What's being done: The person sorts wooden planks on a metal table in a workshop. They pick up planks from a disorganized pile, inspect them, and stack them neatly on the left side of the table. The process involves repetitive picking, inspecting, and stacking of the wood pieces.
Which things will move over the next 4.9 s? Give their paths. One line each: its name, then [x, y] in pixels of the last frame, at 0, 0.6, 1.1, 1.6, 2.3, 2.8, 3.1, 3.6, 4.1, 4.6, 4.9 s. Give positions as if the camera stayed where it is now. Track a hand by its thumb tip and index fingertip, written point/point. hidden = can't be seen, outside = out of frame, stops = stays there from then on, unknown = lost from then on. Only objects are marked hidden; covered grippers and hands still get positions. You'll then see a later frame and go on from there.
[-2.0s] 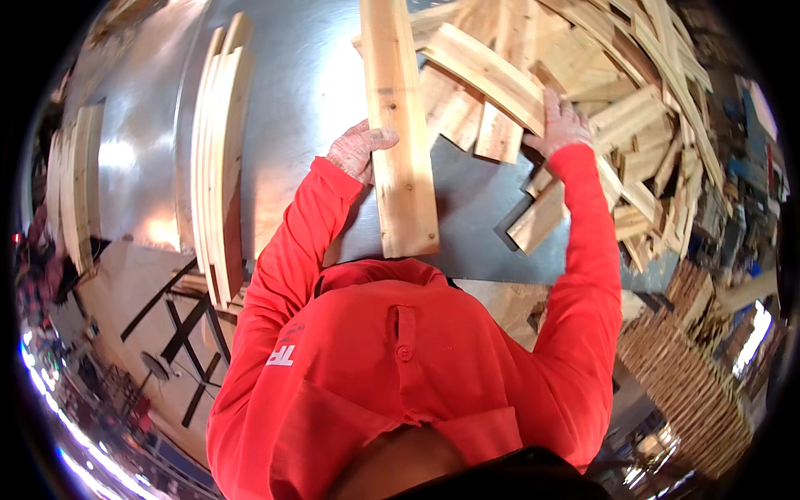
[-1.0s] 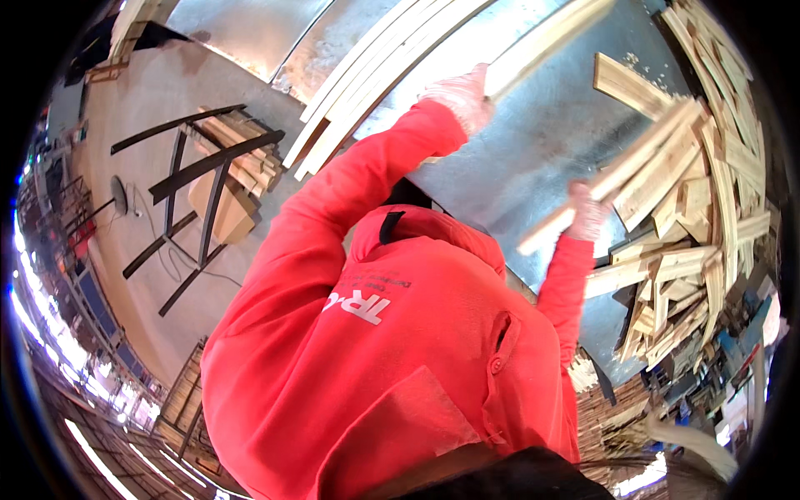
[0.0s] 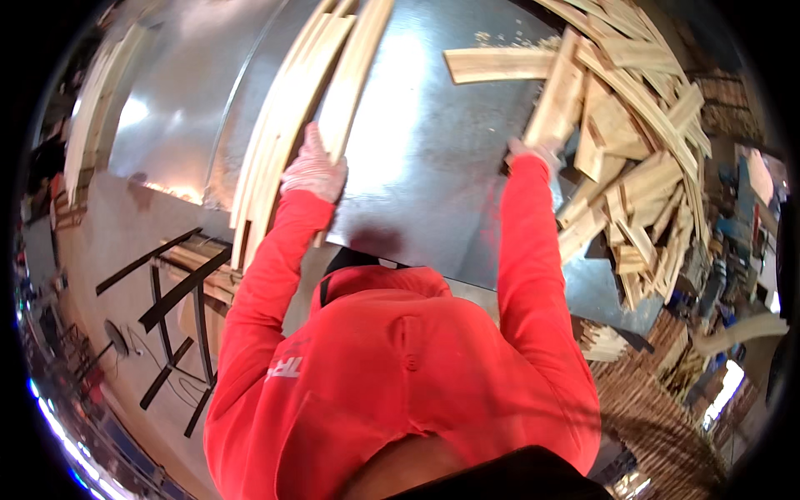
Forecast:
bundle of wooden planks: [281, 125] [281, 125] [281, 125] [281, 125] [281, 125] [301, 103] [336, 99] [329, 15] [339, 38] [262, 93] [192, 90]
knotty wooden plank: [341, 100] [331, 106] [302, 116] hidden hidden hidden hidden hidden hidden hidden hidden
pale wooden plank: [354, 100] [347, 113] [320, 120] hidden hidden hidden hidden hidden hidden hidden hidden
pair of wooden planks: [556, 94] [568, 284] [471, 152] [384, 96] [355, 113] [342, 98] [373, 109] hidden hidden hidden hidden
long wooden plank: [502, 65] [502, 65] [502, 65] [502, 65] [476, 135] [362, 109] [396, 120] [417, 40] [403, 47] hidden hidden
left hand: [343, 160]/[307, 125] [339, 154]/[307, 117] [403, 165]/[394, 144] [359, 162]/[348, 156] [329, 177]/[294, 152] [255, 105]/[235, 113] [316, 121]/[301, 104] outside [279, 22]/[311, 18] [230, 129]/[234, 121] [143, 141]/[149, 145]
right hand: [514, 148]/[556, 150] [543, 385]/[545, 353] [504, 232]/[453, 206] [376, 182]/[390, 139] [479, 146]/[473, 143] [332, 145]/[372, 119] [382, 108]/[402, 108] outside [377, 40]/[400, 18] [277, 126]/[318, 80] [173, 174]/[201, 123]

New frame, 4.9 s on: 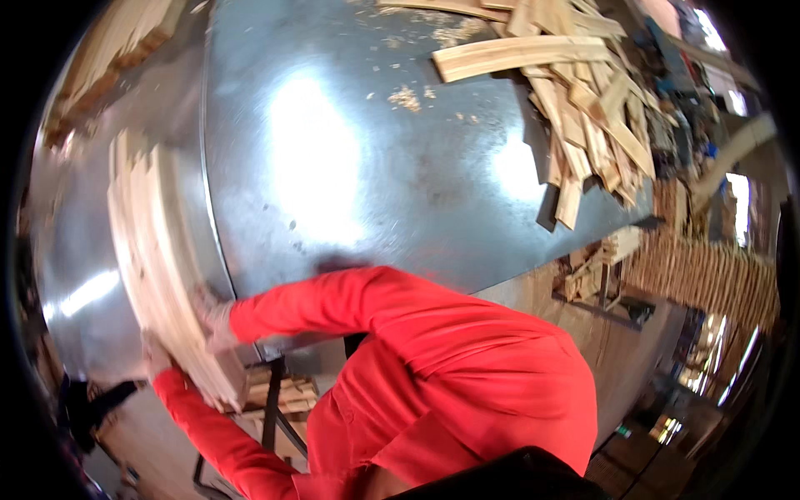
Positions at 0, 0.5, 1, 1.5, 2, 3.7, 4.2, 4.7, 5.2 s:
bundle of wooden planks: [162, 262] [162, 280] stops
long wooden plank: [522, 54] [530, 56] [528, 77] [516, 133] [492, 152] [414, 165] [416, 180] [347, 163] [360, 189]
pale wooden plank: hidden hidden [596, 59] [543, 133] [471, 111] [436, 166] [436, 180] [357, 158] [370, 181]
wide wooden plank: hidden hidden [635, 143] [635, 143] [596, 102] [472, 146] [508, 144] [390, 149] [402, 169]
left hand: [145, 335]/[151, 332] [230, 224]/[204, 200] [491, 163]/[477, 145] [526, 179]/[513, 176] [500, 191]/[485, 190] [428, 207]/[429, 199] [439, 194]/[423, 187] [384, 240]/[312, 220] [359, 229]/[346, 235]
right hand: [209, 354]/[196, 290] [469, 76]/[456, 41] [575, 72]/[596, 71] [549, 144]/[556, 125] [595, 146]/[603, 118] [459, 244]/[462, 196] [497, 142]/[507, 136] [377, 221]/[367, 192] [391, 217]/[381, 190]

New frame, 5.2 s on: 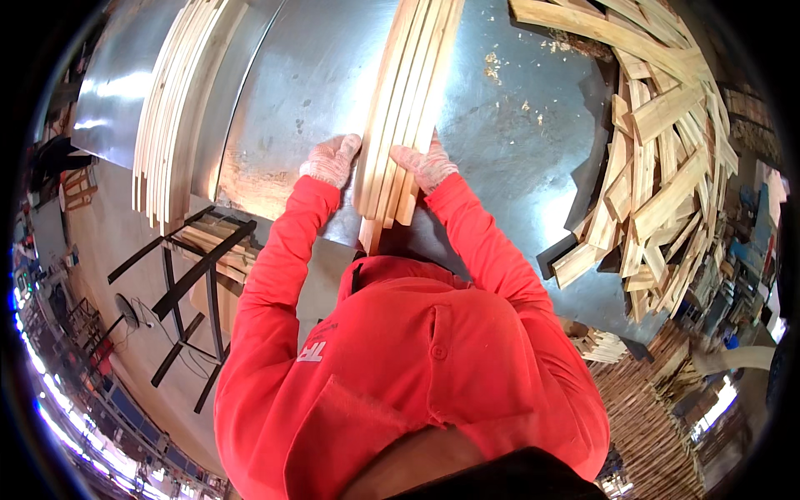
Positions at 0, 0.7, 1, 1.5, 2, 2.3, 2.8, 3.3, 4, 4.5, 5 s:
long wooden plank: [385, 106] [368, 136] [348, 131] [262, 90] hidden hidden hidden hidden hidden hidden hidden
pale wooden plank: [400, 106] [387, 134] [365, 129] [277, 87] hidden hidden hidden hidden hidden hidden hidden
wide wooden plank: [428, 106] [427, 134] [421, 138] [291, 83] hidden hidden hidden hidden hidden hidden hidden
knotty wooden plank: [606, 31] [606, 31] [606, 31] [606, 31] [606, 31] [631, 42] [579, 43] [537, 92] [539, 167] [464, 162] [450, 125]
pale wooden plank: hidden hidden hidden hidden [675, 112] [676, 96] [652, 61] [550, 106] [531, 154] [449, 144] [452, 114]
small bunch of wooden planks: hidden hidden hidden hidden hidden hidden hidden [677, 198] [648, 157] [550, 187] [470, 124]
left hand: [360, 139]/[352, 142] [389, 190]/[334, 145] [381, 182]/[319, 148] [261, 169]/[222, 142] [391, 69]/[378, 28] [532, 23]/outside [510, 110]/[509, 96] [516, 167]/[510, 160] [524, 198]/[515, 186] [455, 178]/[417, 160] [440, 202]/[385, 149]
right hand: [395, 146]/[406, 121] [406, 178]/[420, 164] [403, 188]/[408, 179] [416, 195]/[417, 173] [638, 133]/[656, 143] [635, 96]/[663, 121] [650, 57]/[675, 82] [526, 216]/[552, 179] [611, 213]/[645, 198] [546, 201]/[514, 182] [433, 196]/[436, 172]

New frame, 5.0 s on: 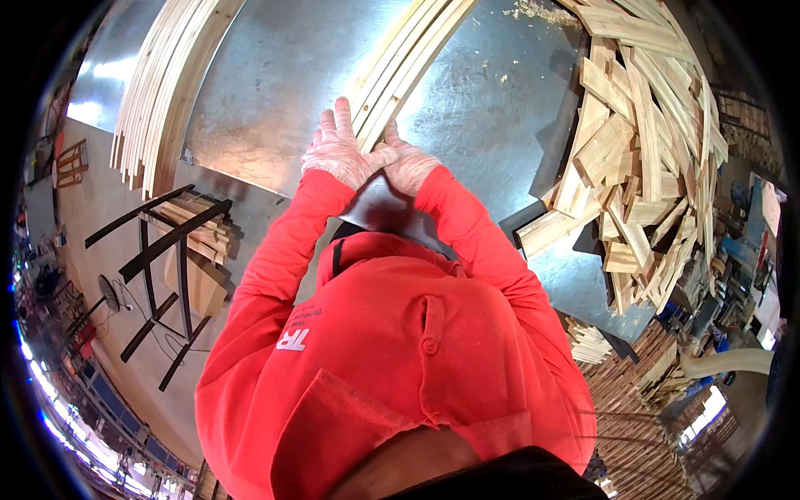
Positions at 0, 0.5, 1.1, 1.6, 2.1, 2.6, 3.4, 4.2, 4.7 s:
knotty wooden plank: [390, 69] [368, 74] [266, 39] [249, 5] hidden hidden hidden hidden hidden
pale wooden plank: [402, 69] [383, 75] [296, 42] [238, 27] hidden hidden hidden hidden hidden
small bunch of wooden planks: [416, 72] [399, 74] [313, 41] [242, 34] [234, 70] stops
flat wooden plank: hidden hidden hidden [605, 154] [545, 153] [522, 153] [401, 72] [375, 67] [409, 60]
bunch of wooden planks: hidden hidden hidden hidden [655, 141] [578, 142] [489, 100] [393, 74] [431, 71]
pale wooden plank: hidden hidden hidden hidden hidden hidden hidden [617, 111] [542, 90]
left hand: [386, 153]/[333, 100] [339, 116]/[346, 118] [279, 102]/[238, 81] [232, 81]/[209, 68] [549, 144]/[532, 140] [511, 148]/[501, 151] [429, 138]/[425, 139] [366, 138]/[338, 114] [416, 117]/[387, 101]
right hand: [383, 151]/[391, 132] [367, 133]/[397, 105] [404, 158]/[403, 138] [601, 141]/[627, 155] [564, 194]/[574, 175] [535, 196]/[566, 177] [469, 222]/[502, 178] [618, 135]/[628, 98] [570, 1]/[566, 2]

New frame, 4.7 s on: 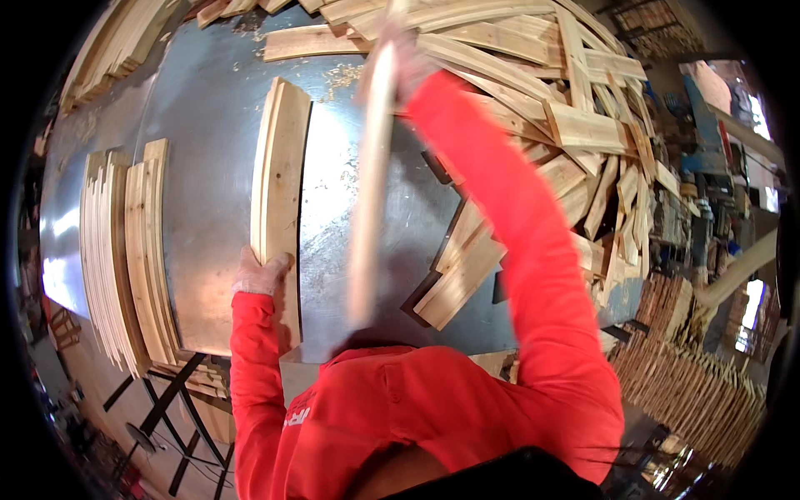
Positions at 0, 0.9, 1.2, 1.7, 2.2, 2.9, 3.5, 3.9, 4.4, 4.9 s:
small bunch of wooden planks: [150, 256] [150, 256] [150, 256] [150, 256] [150, 256] [150, 256] [150, 256] [150, 256] [150, 256] [138, 280]
flat wooden plank: [260, 206] [242, 204] [244, 217] [233, 243] [223, 264] hidden hidden hidden hidden hidden
bunch of wooden planks: [282, 206] [264, 211] [265, 222] [254, 242] [239, 260] [233, 271] [239, 244] [240, 278] [261, 278] [211, 266]
pale wooden plank: [372, 175] [282, 210] [281, 225] [269, 240] [251, 256] hidden hidden hidden hidden hidden
wide wooden plank: hidden [551, 148] [532, 145] [359, 200] [286, 228] [253, 266] [250, 238] [256, 267] [274, 267] hidden
flat wooden plank: hidden [526, 139] [502, 133] [402, 153] [391, 168] [395, 170] [256, 245] [250, 266] [267, 270] hidden
left hand: [286, 259]/[263, 250] [269, 278]/[231, 257] [271, 277]/[237, 257] [261, 279]/[242, 269] [247, 278]/[206, 262] [235, 287]/[200, 261] [260, 287]/[204, 264] [210, 288]/[236, 261] [221, 288]/[214, 279] [143, 300]/[124, 287]
right hand: [343, 64]/[359, 56] [593, 120]/[590, 131] [575, 119]/[572, 116] [376, 240]/[409, 210] [279, 237]/[305, 221] [368, 196]/[417, 184] [298, 303]/[293, 281] [265, 279]/[259, 267] [262, 289]/[270, 256] [229, 306]/[227, 270]

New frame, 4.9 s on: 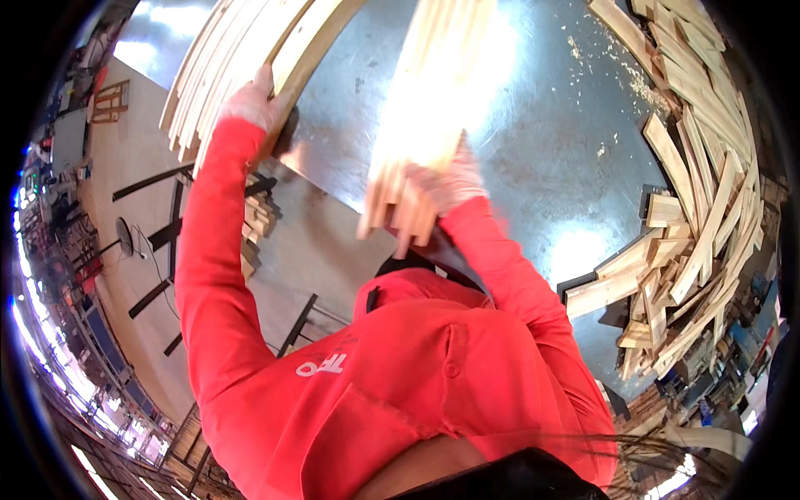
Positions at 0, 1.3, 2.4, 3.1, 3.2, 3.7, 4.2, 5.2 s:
small bunch of wooden planks: [300, 62] [520, 81] hidden hidden hidden hidden hidden hidden
slim wooden plank: hidden [561, 172] [384, 85] stops
bunch of knotty planks: hidden [683, 172] [616, 177] [542, 149] [539, 147] [525, 150] [532, 135] [518, 125]
wide knotty plank: hidden [721, 181] [664, 207] [575, 210] [583, 207] [554, 164] [554, 154] [544, 142]
long knotty plank: hidden hidden [702, 231] [682, 197] [682, 197] [682, 197] hidden hidden
left hand: [283, 89]/[263, 61] [592, 239]/[588, 229] [586, 246]/[595, 218] [543, 188]/[522, 153] [531, 186]/[516, 152] [529, 236]/[495, 175] [521, 223]/[486, 165] [505, 231]/[480, 173]
right hand: [414, 164]/[438, 129] [737, 189]/[735, 222] [662, 234]/[659, 212] [587, 214]/[574, 216] [599, 209]/[586, 213] [585, 170]/[600, 156] [509, 239]/[512, 204] [650, 178]/[654, 166]

